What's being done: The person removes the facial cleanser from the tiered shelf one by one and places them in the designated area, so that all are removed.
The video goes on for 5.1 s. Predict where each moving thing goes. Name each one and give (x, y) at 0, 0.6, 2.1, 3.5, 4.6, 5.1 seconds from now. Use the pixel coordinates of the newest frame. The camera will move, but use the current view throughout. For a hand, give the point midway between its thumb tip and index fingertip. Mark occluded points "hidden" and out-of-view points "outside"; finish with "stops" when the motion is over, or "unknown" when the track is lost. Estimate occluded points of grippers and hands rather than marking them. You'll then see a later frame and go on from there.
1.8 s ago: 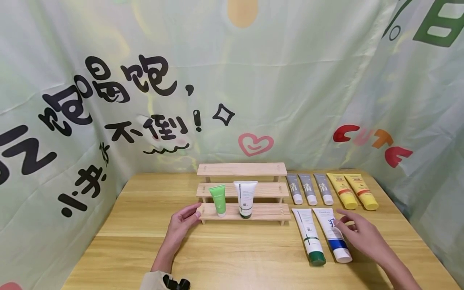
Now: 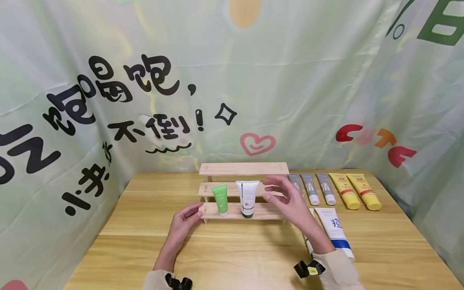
white cleanser tube with dark green cap: (247, 199) (247, 199) (255, 195) (305, 203) (354, 220) (361, 231)
right hand: (270, 188) (258, 195) (260, 194) (313, 190) (361, 209) (366, 223)

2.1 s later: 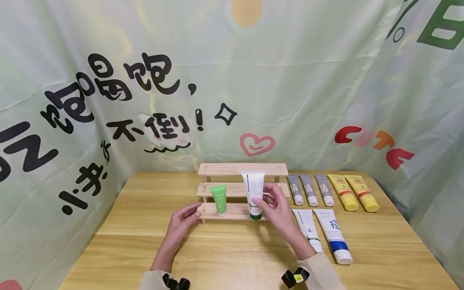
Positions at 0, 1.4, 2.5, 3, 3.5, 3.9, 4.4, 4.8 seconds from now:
white cleanser tube with dark green cap: (254, 196) (305, 204) (352, 222) (359, 232) (361, 239) (361, 239) (365, 240) (365, 240)
right hand: (260, 194) (313, 191) (359, 210) (364, 224) (365, 232) (366, 231) (367, 228) (358, 217)

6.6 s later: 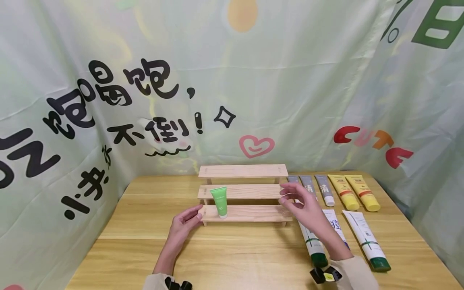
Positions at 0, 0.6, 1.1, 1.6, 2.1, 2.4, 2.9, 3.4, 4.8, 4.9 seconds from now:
light green cleanser tube with white cap: (220, 202) (220, 202) (220, 202) (221, 202) (221, 202) (222, 203) (226, 205) (239, 203) (282, 207) (285, 208)
right hand: (284, 194) (253, 194) (236, 198) (228, 199) (225, 202) (225, 203) (229, 202) (241, 200) (286, 201) (290, 200)

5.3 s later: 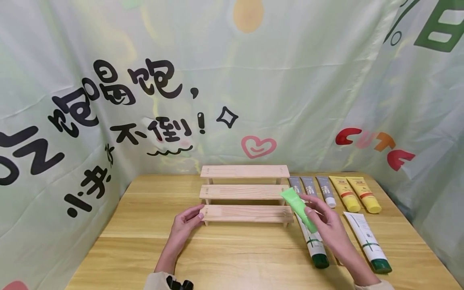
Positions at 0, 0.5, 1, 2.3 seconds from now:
light green cleanser tube with white cap: (300, 210) (323, 215) (346, 217) (387, 235)
right hand: (308, 201) (331, 206) (352, 212) (393, 226)

